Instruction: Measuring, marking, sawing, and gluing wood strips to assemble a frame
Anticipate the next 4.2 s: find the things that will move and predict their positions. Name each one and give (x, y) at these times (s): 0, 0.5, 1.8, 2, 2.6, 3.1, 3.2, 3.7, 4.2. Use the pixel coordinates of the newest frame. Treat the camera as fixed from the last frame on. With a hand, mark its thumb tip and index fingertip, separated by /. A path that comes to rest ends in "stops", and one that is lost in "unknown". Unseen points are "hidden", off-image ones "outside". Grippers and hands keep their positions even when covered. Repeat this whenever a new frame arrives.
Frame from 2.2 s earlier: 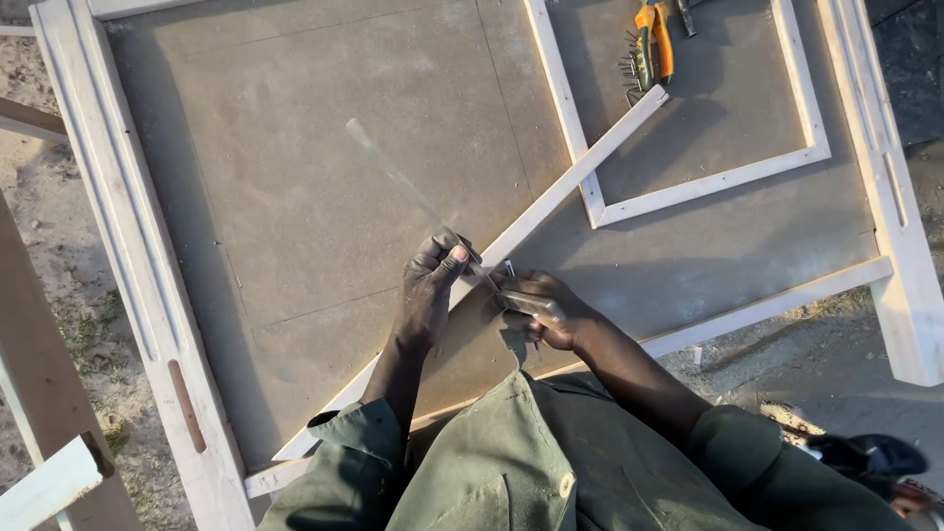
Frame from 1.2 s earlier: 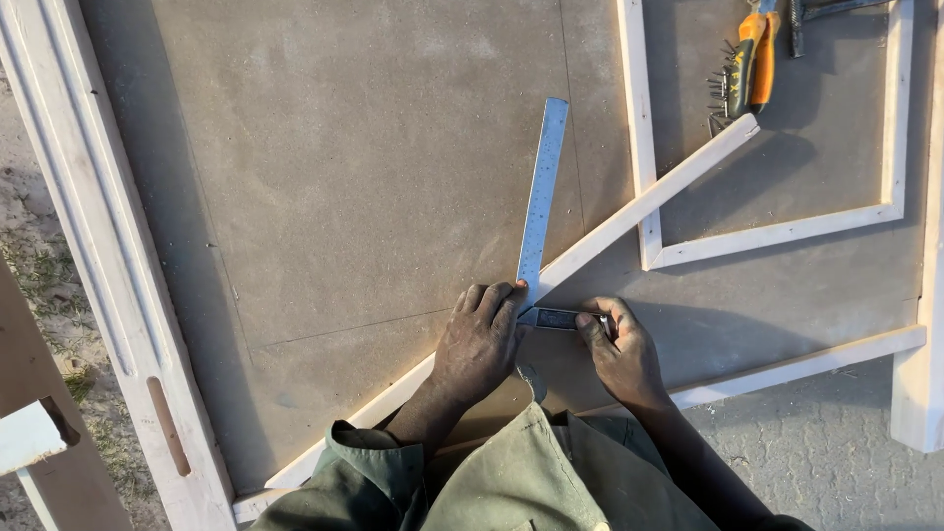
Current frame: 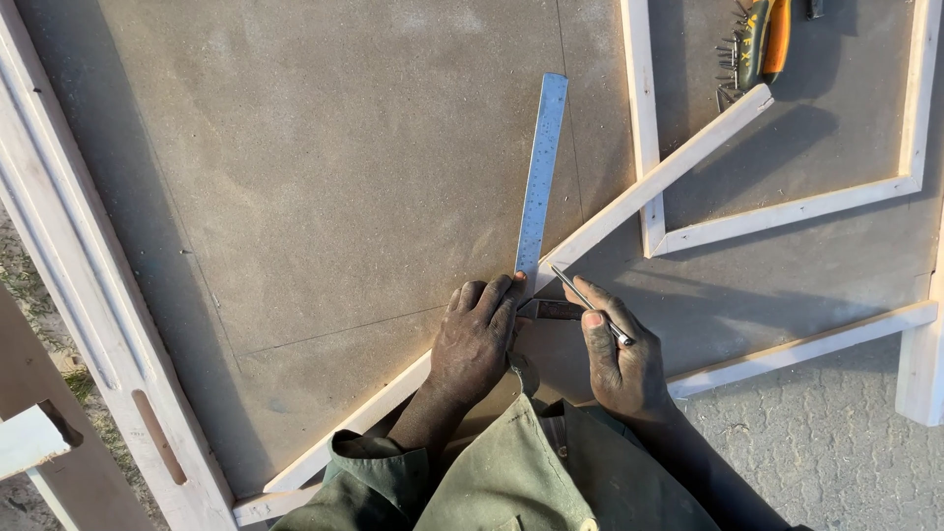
pale wood strip: (531, 283) (532, 282) (549, 284) (514, 294) (380, 154) (341, 102) (347, 98) (366, 126) (382, 171)
steel try square: (534, 218) (532, 214) (522, 211) (541, 242) (527, 263) stops
thin silver marking pen: (590, 305) (571, 317) (548, 259) (571, 284) (522, 298) stops
left hand: (527, 316)/(522, 279) (527, 320)/(525, 280) (525, 328)/(518, 287) (492, 328)/(475, 307) (415, 235)/(391, 242) (402, 230)/(367, 232) (409, 225)/(376, 230) (417, 211)/(388, 231) (417, 216)/(380, 219)
right hand: (597, 314)/(574, 279) (574, 332)/(554, 306) (540, 324)/(544, 312) (566, 356)/(577, 359) (749, 145)/(774, 92) outside outside outside unknown

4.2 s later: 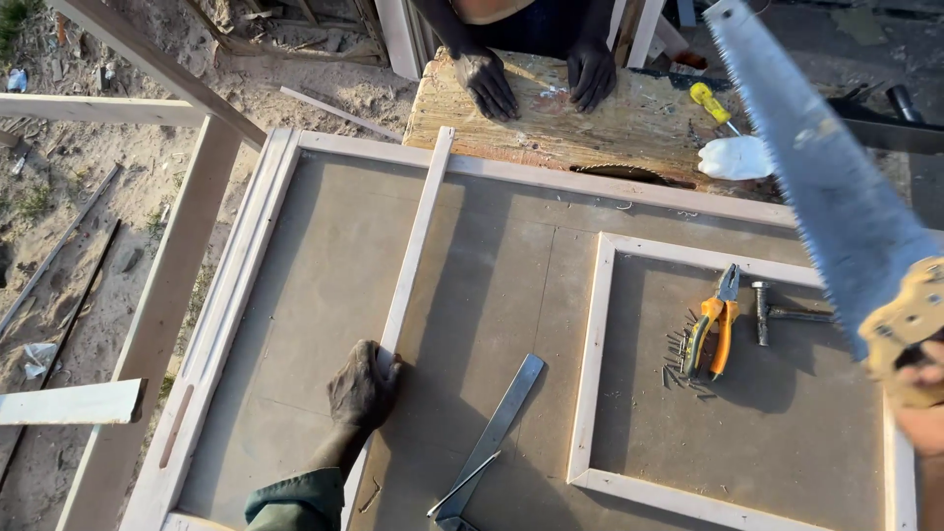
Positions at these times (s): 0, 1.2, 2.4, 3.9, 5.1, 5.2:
pale wood strip: (394, 324) (329, 137) (336, 132) (340, 129) (337, 133) (333, 141)
hand saw with wooden handle: hidden (247, 292) (277, 170) (288, 161) (270, 167) (262, 197)
left hand: (399, 362)/(377, 353) (327, 169)/(325, 170) (319, 126)/(324, 156) (321, 125)/(327, 153) (337, 164)/(326, 161) (334, 161)/(326, 162)

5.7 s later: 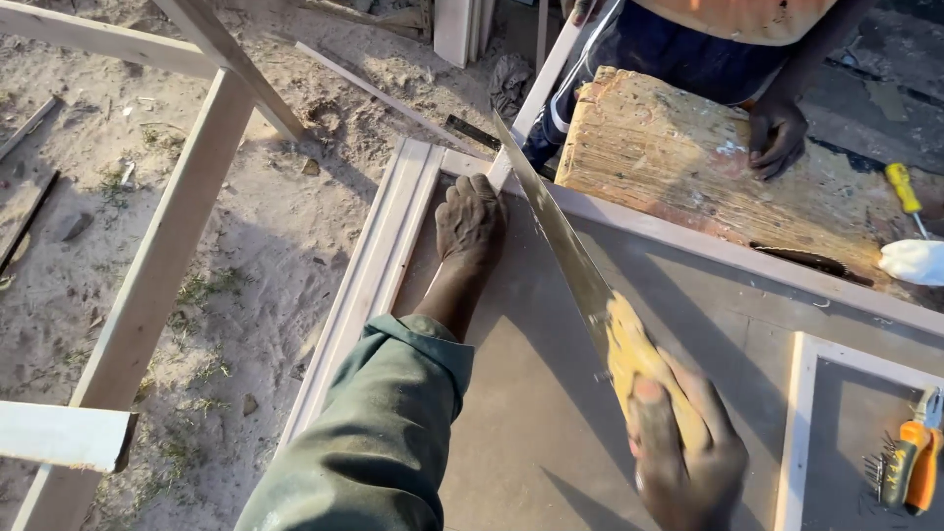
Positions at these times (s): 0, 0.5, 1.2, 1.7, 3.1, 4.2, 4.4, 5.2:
pale wood strip: (501, 165) (502, 167) (500, 174) (498, 174) (487, 176) (492, 160) (492, 180) (426, 369)
hand saw with wooden handle: (593, 295) (583, 276) (569, 254) (590, 298) (494, 125) (538, 172) (574, 234) (652, 435)
left hand: (494, 193)/(482, 196) (498, 198)/(479, 189) (489, 194)/(483, 194) (486, 192)/(481, 192) (493, 199)/(474, 194) (495, 193)/(474, 183) (495, 198)/(477, 188) (410, 437)/(391, 413)
right hand: (644, 367)/(637, 341) (627, 340)/(626, 323) (611, 321)/(612, 304) (626, 355)/(629, 330) (541, 152)/(542, 157) (590, 240)/(592, 224) (632, 311)/(634, 286) outside

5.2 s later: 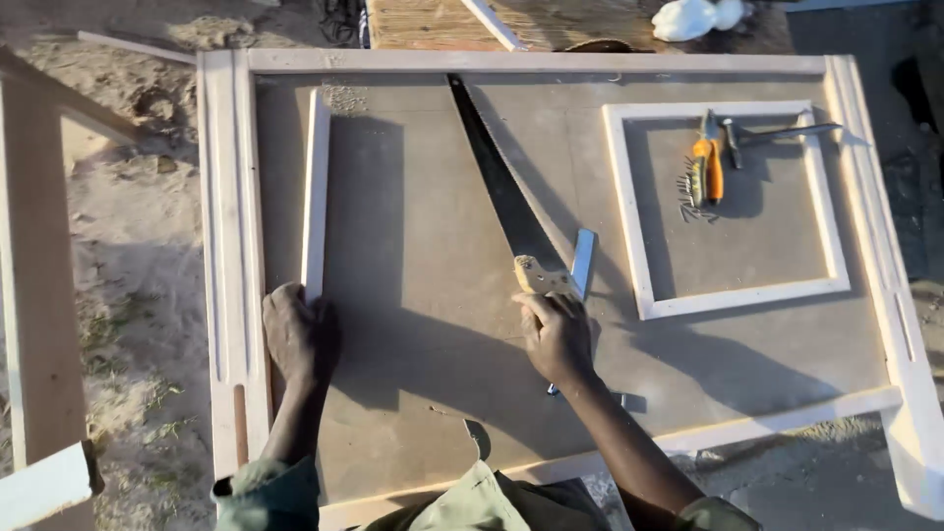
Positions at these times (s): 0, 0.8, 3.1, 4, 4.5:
pale wood strip: (314, 236) (385, 305) (455, 349) (326, 414) (415, 472)
steel try square: (580, 280) (574, 335) (639, 337) stops
hand saw with wooden handle: (513, 214) (590, 177) stops
white plastic glue bottle: (693, 18) hidden (694, 34) (677, 297) (834, 351)
left hand: (325, 294)/(302, 283) (374, 366)/(371, 363) (456, 345)/(479, 379) (391, 420)/(383, 398) (482, 486)/(479, 457)
right hand: (530, 303)/(517, 298) (558, 365)/(589, 350) (696, 59)/(714, 22) (704, 271)/(670, 284) (840, 364)/(848, 294)

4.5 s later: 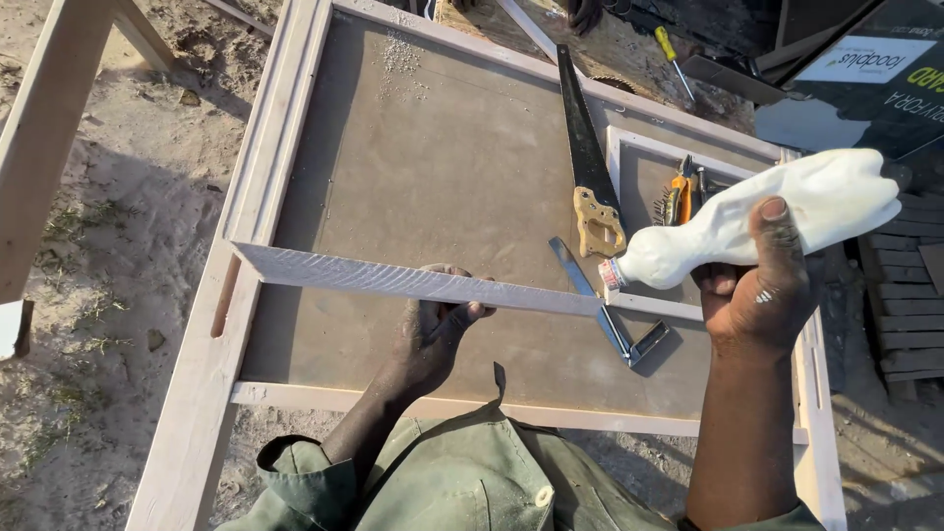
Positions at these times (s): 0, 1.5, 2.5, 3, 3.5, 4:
pale wood strip: (420, 285) (442, 278) (460, 284) (471, 301) (483, 309) (493, 302)
white plastic glue bottle: (760, 218) (723, 243) (593, 194) (503, 155) (502, 138) (560, 137)
left hand: (477, 300)/(473, 294) (496, 298)/(494, 287) (526, 316)/(522, 308) (527, 345)/(518, 347) (525, 349)/(518, 353) (535, 339)/(536, 338)
right hand: (763, 210)/(773, 189) (703, 234)/(723, 218) (556, 189)/(604, 157) (449, 153)/(496, 123) (443, 132)/(499, 100) (522, 169)/(530, 133)

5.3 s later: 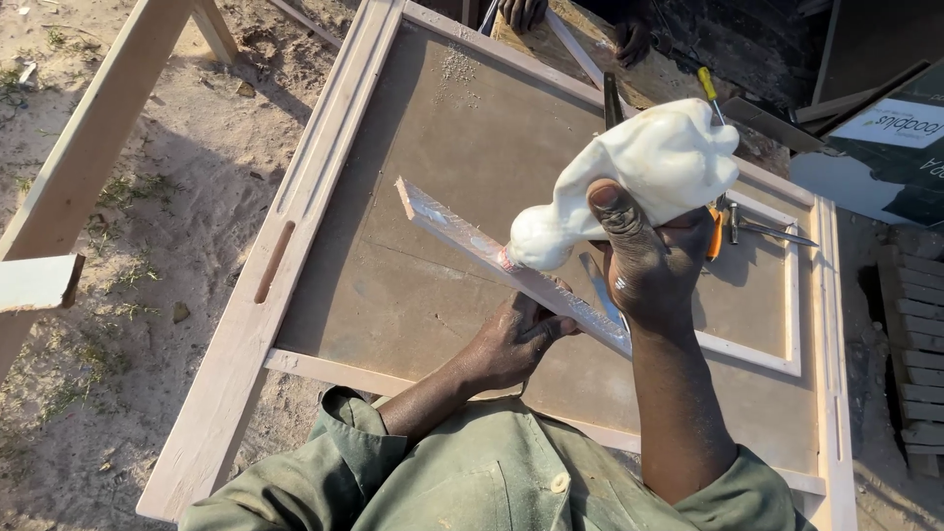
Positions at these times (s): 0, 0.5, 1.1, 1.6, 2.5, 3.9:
pale wood strip: (516, 274) (515, 273) (513, 272) (467, 254) (464, 253) (503, 266)
steel try square: (600, 292) (600, 292) (600, 292) (600, 292) (648, 328) (735, 403)
thin silver marking pen: (644, 352) (644, 352) (644, 352) (644, 352) (654, 358) (767, 411)
white plastic glue bottle: (627, 180) (650, 200) (666, 223) (771, 287) (777, 317) (777, 317)
left hand: (573, 317)/(572, 307) (575, 315)/(567, 309) (575, 305)/(568, 308) (497, 265)/(495, 267) (487, 254)/(472, 261) (502, 278)/(508, 263)
right hand: (603, 183)/(644, 152) (623, 195)/(667, 167) (640, 223)/(668, 209) (797, 275)/(780, 281) (643, 389)/(652, 384) (592, 304)/(591, 285)

